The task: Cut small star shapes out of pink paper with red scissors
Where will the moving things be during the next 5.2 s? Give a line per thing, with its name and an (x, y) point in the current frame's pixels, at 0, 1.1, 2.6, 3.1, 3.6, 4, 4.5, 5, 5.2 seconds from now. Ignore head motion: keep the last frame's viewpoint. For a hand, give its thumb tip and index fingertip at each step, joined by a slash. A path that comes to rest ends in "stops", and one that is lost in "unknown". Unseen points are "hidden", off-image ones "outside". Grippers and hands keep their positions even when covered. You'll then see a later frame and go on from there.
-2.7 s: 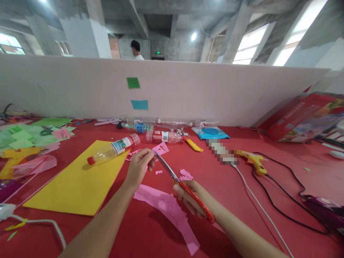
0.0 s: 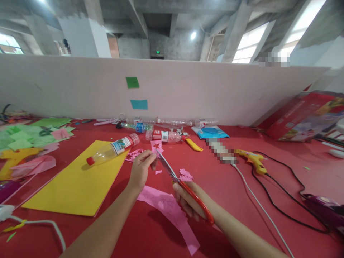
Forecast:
left hand: (156, 154)/(155, 165) (154, 151)/(154, 156) (153, 152)/(153, 160) stops

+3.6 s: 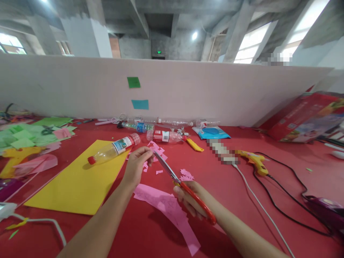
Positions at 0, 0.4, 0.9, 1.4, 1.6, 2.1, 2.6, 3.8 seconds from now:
red-handled scissors: (183, 186) (183, 186) (182, 185) (183, 185) (183, 185) (182, 184) (182, 184) (188, 175)
small pink paper piece: (159, 150) (159, 150) (160, 150) (160, 151) (160, 152) (162, 151) (164, 151) (163, 161)
left hand: (153, 151)/(153, 157) (152, 151)/(152, 158) (152, 152)/(152, 158) (153, 153)/(153, 160) (153, 153)/(153, 160) (155, 154)/(154, 164) (157, 154)/(155, 164) (158, 157)/(155, 165)
right hand: (170, 188)/(181, 201) (170, 188)/(182, 200) (169, 187)/(181, 201) (171, 185)/(182, 200) (170, 186)/(182, 199) (172, 184)/(180, 200) (172, 184)/(179, 199) (177, 173)/(183, 187)

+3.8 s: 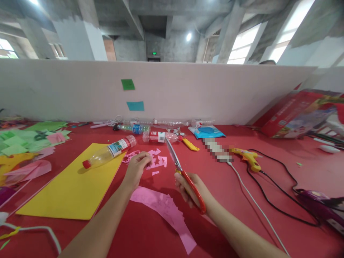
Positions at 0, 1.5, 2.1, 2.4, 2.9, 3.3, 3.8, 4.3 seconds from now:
red-handled scissors: (183, 175) (201, 157) (193, 161) (194, 161) (192, 162) (191, 163) (176, 177) (188, 167)
small pink paper piece: (158, 162) (169, 162) (153, 155) stops
long pink paper strip: hidden hidden hidden hidden hidden hidden (163, 187) (169, 179)
left hand: (153, 159)/(151, 166) (169, 172)/(172, 170) (142, 158)/(139, 150) (157, 194)/(161, 183) (160, 196)/(160, 192) (161, 191)/(163, 189) (169, 185)/(168, 184) (168, 177)/(166, 182)
right hand: (172, 173)/(179, 187) (188, 163)/(193, 173) (184, 165)/(188, 174) (184, 165)/(189, 174) (182, 166)/(187, 174) (182, 166)/(187, 174) (171, 185)/(179, 186) (179, 174)/(185, 178)

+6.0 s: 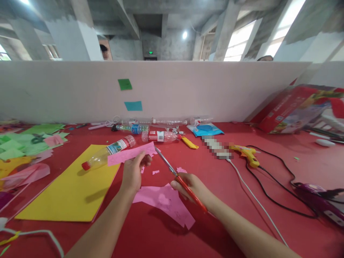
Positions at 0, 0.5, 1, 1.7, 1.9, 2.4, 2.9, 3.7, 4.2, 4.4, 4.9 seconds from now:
red-handled scissors: (178, 178) (178, 182) (177, 183) (177, 183) (177, 183) (177, 183) (177, 182) (181, 176) (183, 173) (181, 175) (181, 178)
long pink paper strip: (132, 153) (132, 153) (130, 154) (131, 155) (131, 155) (132, 154) (131, 154) (137, 152) (144, 152) (148, 154) (147, 161)
left hand: (146, 152)/(148, 157) (150, 153)/(149, 159) (148, 154)/(147, 157) (149, 154)/(150, 162) (149, 154)/(149, 162) (148, 154)/(150, 160) (149, 154)/(149, 162) (131, 146)/(129, 143) (142, 148)/(140, 144) (150, 154)/(150, 156) (153, 157)/(152, 162)
right hand: (167, 185)/(179, 190) (167, 188)/(178, 196) (167, 190)/(177, 198) (170, 186)/(176, 199) (169, 186)/(176, 199) (167, 186)/(177, 198) (167, 187)/(176, 198) (171, 179)/(181, 189) (172, 178)/(183, 185) (171, 180)/(182, 188) (174, 188)/(184, 191)

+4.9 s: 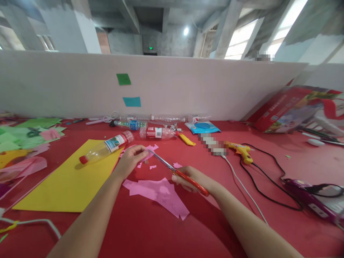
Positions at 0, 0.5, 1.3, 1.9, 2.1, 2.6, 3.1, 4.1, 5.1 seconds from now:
red-handled scissors: (177, 172) (176, 170) (174, 173) (175, 172) (176, 172) (177, 164) (175, 173) stops
long pink paper strip: (144, 156) (143, 164) (145, 168) (145, 166) (144, 163) (147, 152) (129, 146) (136, 132) (138, 132)
left hand: (150, 152)/(150, 156) (151, 150)/(151, 156) (153, 150)/(149, 159) (153, 149)/(150, 158) (152, 148)/(152, 155) (164, 158)/(165, 165) (148, 146)/(146, 150) (148, 147)/(149, 152) (148, 147)/(149, 153)
right hand: (170, 181)/(180, 184) (169, 176)/(177, 185) (166, 174)/(172, 189) (164, 175)/(174, 187) (164, 173)/(176, 185) (173, 164)/(174, 181) (165, 175)/(173, 186) (166, 180)/(173, 190) (165, 176)/(176, 189)

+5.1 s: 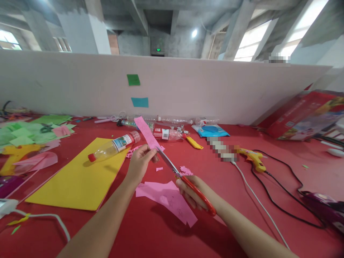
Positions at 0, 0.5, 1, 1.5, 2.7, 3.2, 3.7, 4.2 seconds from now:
long pink paper strip: (147, 133) (146, 133) (141, 140) (141, 146) (144, 148) (154, 133) (165, 133) (167, 134)
left hand: (157, 149)/(157, 155) (156, 149)/(157, 155) (151, 148)/(149, 154) (157, 150)/(157, 157) (161, 151)/(161, 159) (152, 145)/(154, 152) (153, 147)/(154, 153) (155, 148)/(155, 156)

